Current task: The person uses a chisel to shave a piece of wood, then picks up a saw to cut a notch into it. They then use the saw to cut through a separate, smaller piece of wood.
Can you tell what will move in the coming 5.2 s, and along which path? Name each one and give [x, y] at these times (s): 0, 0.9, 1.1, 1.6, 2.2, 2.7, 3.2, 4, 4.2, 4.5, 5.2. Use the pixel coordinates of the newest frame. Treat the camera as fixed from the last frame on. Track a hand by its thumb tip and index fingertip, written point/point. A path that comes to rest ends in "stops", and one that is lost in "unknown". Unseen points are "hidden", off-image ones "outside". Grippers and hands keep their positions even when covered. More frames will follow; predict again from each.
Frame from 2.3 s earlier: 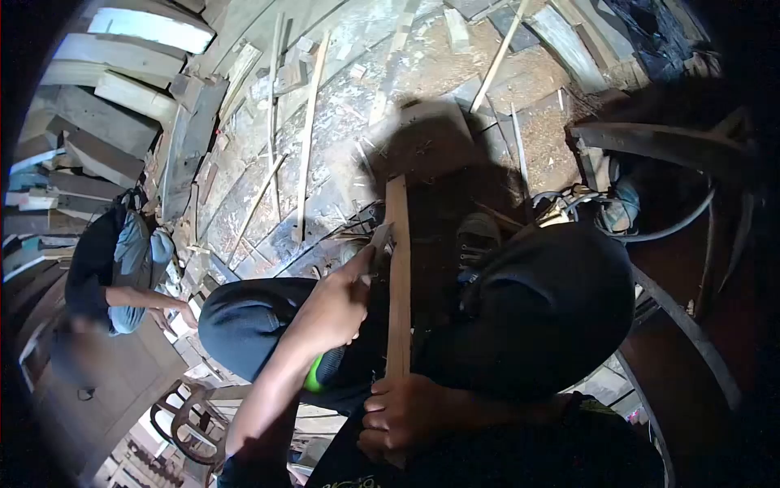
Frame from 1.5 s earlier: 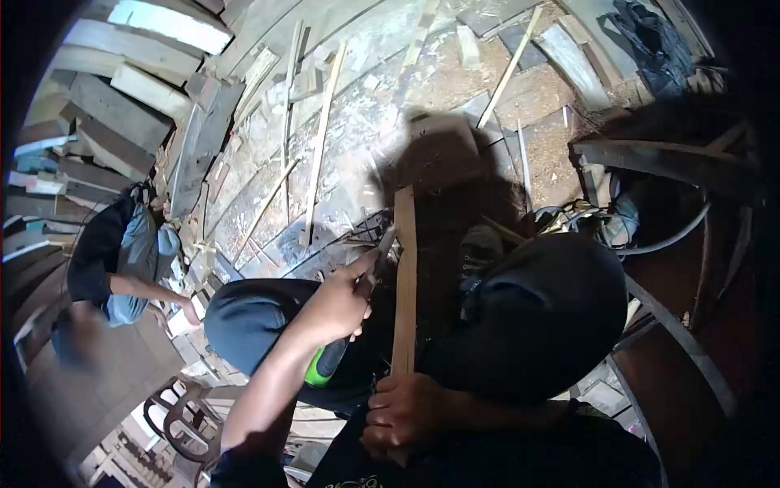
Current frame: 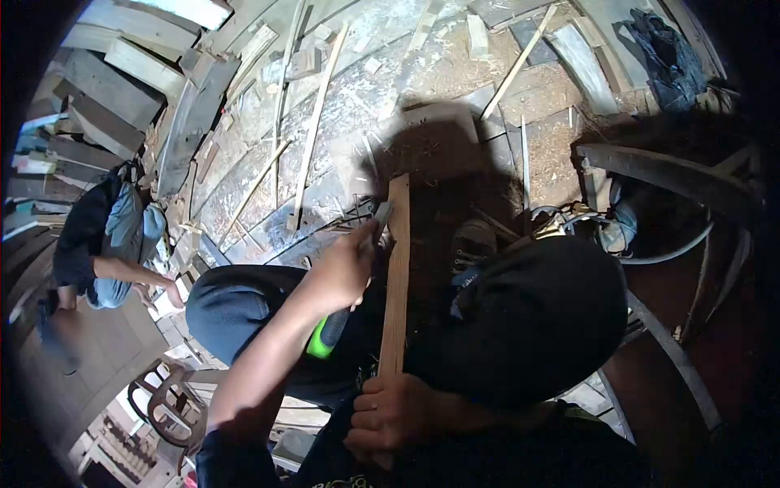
long notched pale wooden strip: [396, 290] [395, 299] [393, 297] [399, 299] [396, 305] [390, 376] hidden [463, 29] [446, 41] [407, 179] hidden
chisel with green and black handle: [347, 287] [348, 291] [359, 271] [354, 269] [356, 260] [353, 193] [366, 203] [364, 175] [279, 282] stops
left hand: [370, 250]/[374, 224] [371, 253]/[376, 228] [373, 230]/[378, 205] [379, 232]/[381, 210] [374, 227]/[383, 208] [356, 197]/[339, 171] [380, 210]/[366, 169] [318, 108]/[350, 105] [76, 195]/[125, 131] [179, 256]/[184, 232] [215, 284]/[226, 254]
right hand: [349, 441]/[365, 432] [350, 439]/[366, 429] [347, 440]/[361, 432] [350, 442]/[377, 433] [348, 436]/[371, 430] [405, 476]/[432, 448] unknown

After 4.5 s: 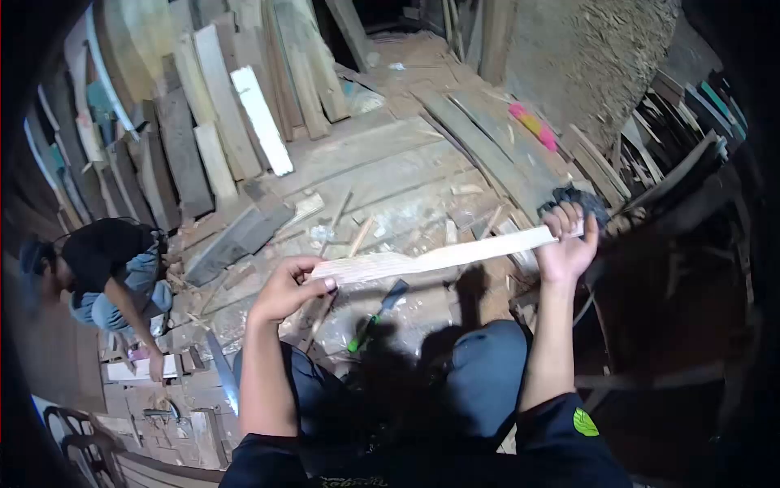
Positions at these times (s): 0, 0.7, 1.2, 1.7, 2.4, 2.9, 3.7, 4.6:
long notched pale wooden strip: [448, 256] [430, 183] [450, 194] [418, 267] [435, 290] [448, 264] [463, 291] [460, 301]
hand saw with red-brown handle: [228, 384] [228, 384] [228, 384] [228, 384] [228, 384] [228, 384] [228, 384] [242, 407]
left hand: [336, 283]/[335, 277] [365, 293]/[369, 286] [383, 299]/[387, 299] [369, 303]/[371, 308] [356, 297]/[360, 301] [349, 287]/[344, 271] [272, 379]/[261, 355] [293, 459]/[272, 452]
right hand: [593, 213]/[582, 221] [494, 207]/[476, 204] [393, 277]/[388, 265] [398, 292]/[403, 263] [389, 308]/[407, 296] [422, 261]/[440, 265] [422, 283]/[443, 279] [428, 293]/[448, 291]

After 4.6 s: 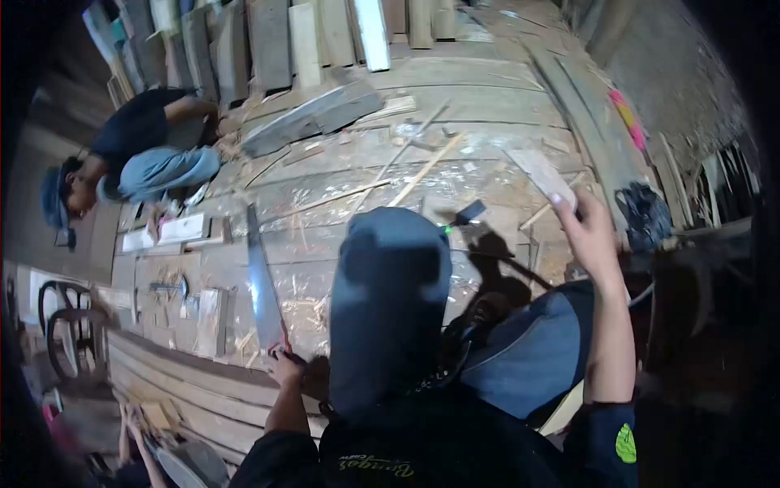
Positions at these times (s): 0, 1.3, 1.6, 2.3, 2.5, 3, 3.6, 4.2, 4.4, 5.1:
long notched pale wooden strip: [578, 220] [498, 222] [497, 231] [496, 251] [502, 259] [475, 230] [474, 237] stops
chisel with green and black handle: [453, 223] [453, 223] [453, 223] [453, 223] [430, 249] [432, 260] stops
hand saw with red-brown handle: [263, 293] [219, 193] [345, 138] [360, 174] [353, 181] [382, 207] [410, 213] [423, 213] stops
left hand: [300, 364]/[278, 351] [124, 326]/[137, 311] [277, 177]/[269, 171] [326, 223]/[323, 232] [320, 239]/[319, 243] [349, 275]/[344, 271] [383, 277]/[377, 269] [390, 282]/[383, 283] [385, 277]/[379, 281] [382, 280]/[378, 282]
right hand: [553, 198]/[564, 207] [446, 219]/[455, 196] [445, 216]/[458, 199] [446, 250]/[456, 232] [449, 255]/[459, 237] [434, 225]/[443, 203] [436, 219]/[446, 205] [499, 219]/[504, 211] [470, 226]/[482, 213] [437, 203]/[442, 209]

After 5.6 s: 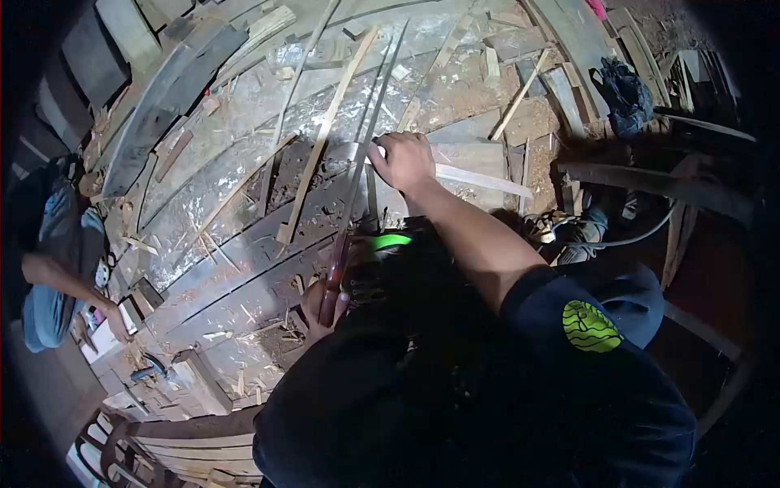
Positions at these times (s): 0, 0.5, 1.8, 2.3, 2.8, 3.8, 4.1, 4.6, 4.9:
hand saw with red-brown handle: [358, 177] [348, 169] [350, 176] [346, 180] [350, 175] [349, 179] [351, 162] [351, 162] [351, 183]
left hand: [344, 294]/[336, 294] [335, 285]/[334, 285] [344, 277]/[336, 281] [337, 285]/[333, 288] [341, 285]/[336, 284] [341, 292]/[335, 296] [343, 269]/[340, 267] [346, 257]/[343, 258] [344, 293]/[337, 291]

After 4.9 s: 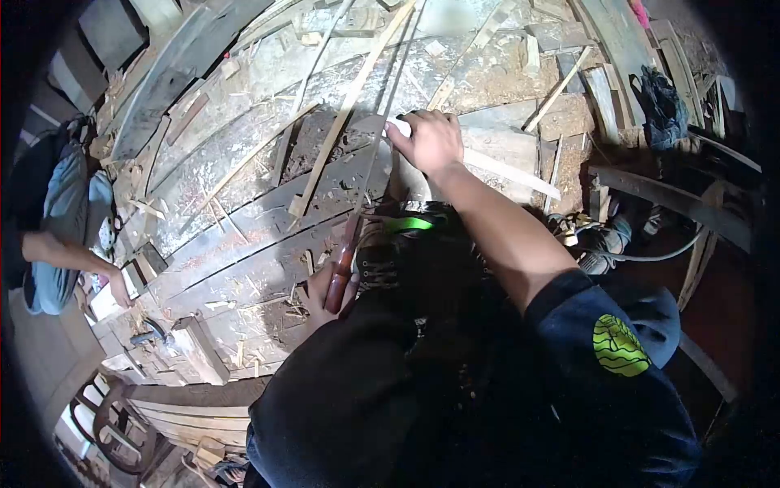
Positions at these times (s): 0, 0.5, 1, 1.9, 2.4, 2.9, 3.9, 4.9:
hand saw with red-brown handle: [374, 159] [371, 167] [370, 158] [374, 156] [362, 179] [365, 165] [374, 156] [364, 161]
left hand: [355, 275]/[347, 273] [352, 280]/[342, 278] [351, 268]/[344, 268] [357, 266]/[351, 269] [340, 292]/[337, 288] [346, 277]/[342, 272] [345, 274]/[342, 273] [345, 263]/[342, 262]

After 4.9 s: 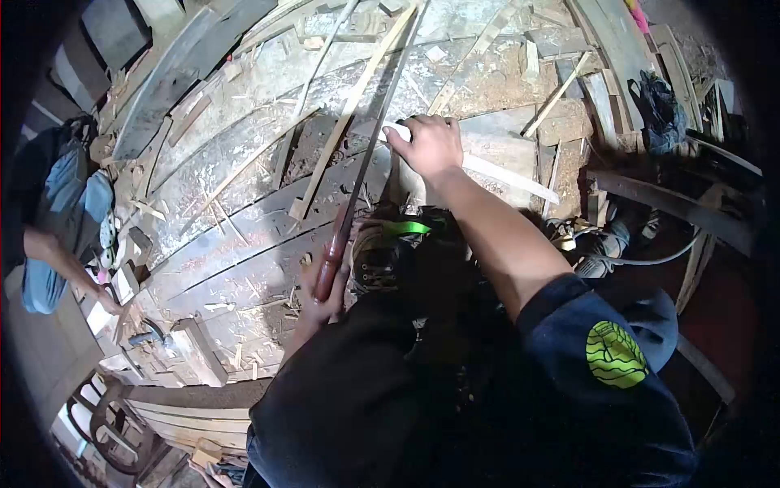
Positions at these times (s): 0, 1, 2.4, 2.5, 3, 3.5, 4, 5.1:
hand saw with red-brown handle: [364, 165] [364, 182] [372, 140] [356, 137] [278, 158] [283, 157] [226, 227] [230, 297]
left hand: [344, 266]/[342, 265] [342, 291]/[335, 293] [357, 236]/[350, 235] [340, 239]/[332, 241] [301, 259]/[302, 250] [307, 269]/[313, 266] [293, 339]/[295, 335] [286, 381]/[287, 380]
right hand: [390, 133]/[406, 127] [390, 134]/[405, 126] [391, 130]/[408, 125] [394, 126]/[404, 119] [561, 73]/[540, 62] [570, 307]/[543, 306] [611, 335]/[586, 318] [632, 407]/[647, 371]

